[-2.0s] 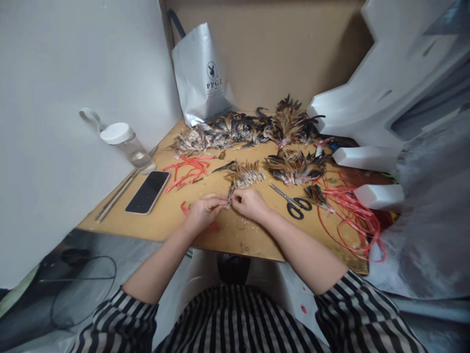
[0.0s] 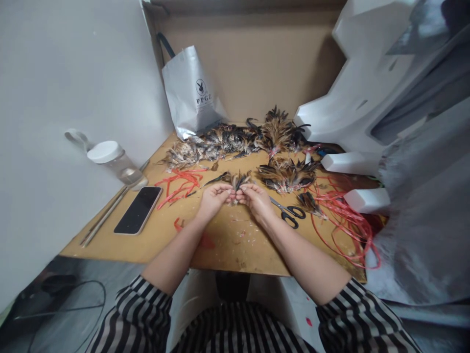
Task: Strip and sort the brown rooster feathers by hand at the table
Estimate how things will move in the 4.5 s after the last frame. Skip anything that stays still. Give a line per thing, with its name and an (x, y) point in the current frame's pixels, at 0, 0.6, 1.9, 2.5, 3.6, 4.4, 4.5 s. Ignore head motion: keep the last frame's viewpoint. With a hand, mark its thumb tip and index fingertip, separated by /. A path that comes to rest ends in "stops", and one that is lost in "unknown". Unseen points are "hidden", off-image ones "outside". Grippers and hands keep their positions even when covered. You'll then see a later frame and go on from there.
left hand: (233, 191)/(232, 188) (234, 197)/(234, 195) (231, 193)/(230, 191) (228, 189)/(224, 187) (230, 194)/(230, 197) (230, 191)/(225, 185) (230, 191)/(224, 183)
right hand: (242, 187)/(242, 188) (238, 192)/(236, 196) (247, 183)/(248, 188) (234, 190)/(236, 189) (236, 192)/(238, 197) stops

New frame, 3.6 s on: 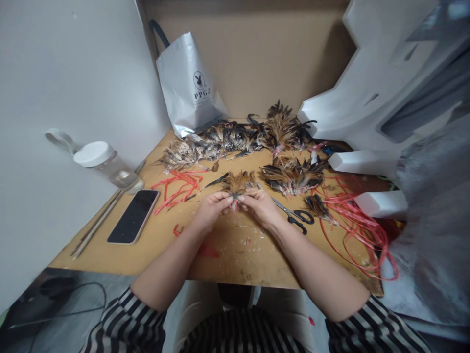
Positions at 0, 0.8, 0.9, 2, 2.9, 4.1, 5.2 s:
left hand: (233, 200)/(233, 202) (234, 197)/(227, 189) (234, 197)/(226, 187) (237, 198)/(232, 197) stops

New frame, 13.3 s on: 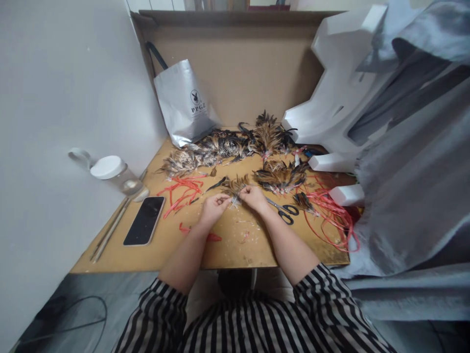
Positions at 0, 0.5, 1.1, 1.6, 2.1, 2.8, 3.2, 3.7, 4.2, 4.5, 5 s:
small tuft of brown feathers with grey down: (236, 193) (235, 194) (233, 191) (232, 190) (235, 193) (225, 188) (227, 191) (224, 198) (227, 199) (226, 189) (229, 190)
left hand: (231, 201)/(230, 199) (230, 201)/(230, 202) (231, 198)/(231, 197) (230, 197)/(230, 196) (229, 196)/(232, 198) (225, 194)/(226, 194) (227, 196)/(230, 195) (223, 194)/(224, 193) (226, 195)/(227, 195) (224, 194)/(226, 192) (229, 197)/(232, 197)
right hand: (240, 196)/(240, 198) (238, 191)/(240, 195) (233, 195)/(235, 196) (236, 191)/(237, 192) (236, 190)/(241, 193) (238, 188)/(235, 190) (232, 198)/(230, 202) (233, 197)/(230, 202) (229, 203)/(228, 207) (232, 193)/(233, 196) (234, 189)/(234, 192)

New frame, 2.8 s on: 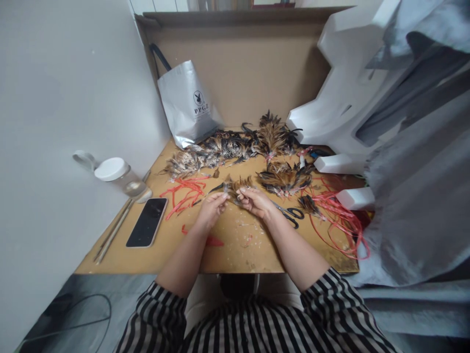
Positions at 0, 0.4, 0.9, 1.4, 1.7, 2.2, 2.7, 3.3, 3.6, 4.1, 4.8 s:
small tuft of brown feathers with grey down: (228, 190) (230, 193) (227, 201) (230, 201) (229, 192) (232, 192) (232, 192) (233, 194) (231, 195) (226, 191) (222, 188)
left hand: (228, 197)/(228, 197) (230, 198)/(233, 197) (226, 196)/(227, 196) (229, 197)/(230, 197) (227, 196)/(228, 195) (232, 200)/(235, 200) (233, 201)/(235, 200) (235, 202)/(234, 203) (236, 204)/(235, 205) (228, 198)/(228, 197) (225, 196)/(225, 196)
right hand: (241, 190)/(238, 193) (234, 200)/(233, 204) (236, 199)/(232, 204) (231, 206)/(231, 210) (235, 196)/(236, 199) (237, 192)/(237, 195) (236, 193)/(236, 196) (233, 196)/(235, 198) (232, 198)/(234, 201) (230, 202)/(229, 198) (247, 197)/(245, 200)

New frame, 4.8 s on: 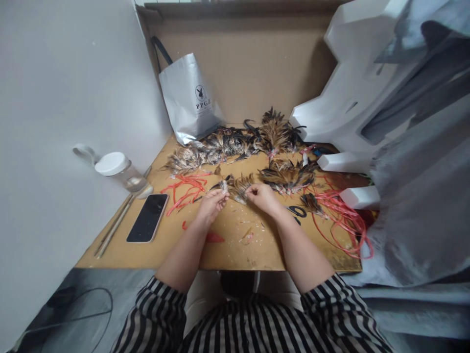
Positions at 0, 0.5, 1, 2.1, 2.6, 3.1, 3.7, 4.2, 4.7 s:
small tuft of brown feathers with grey down: (224, 184) (219, 183) (223, 185) (231, 190) (231, 191) (234, 191) (227, 188) (226, 188) (233, 192)
left hand: (227, 193)/(226, 193) (223, 191)/(221, 190) (226, 193)/(225, 193) (232, 197)/(232, 196) (233, 198)/(233, 197) (235, 199)/(235, 199) (230, 195)/(229, 195) (230, 195)/(229, 195) (235, 200)/(235, 197)
right hand: (249, 195)/(247, 197) (245, 202)/(244, 204) (237, 203)/(240, 199) (236, 193)/(238, 198) (237, 194)/(237, 194) (235, 195)/(240, 197) (243, 201)/(245, 202) (244, 201)/(244, 202) (238, 195)/(238, 197)

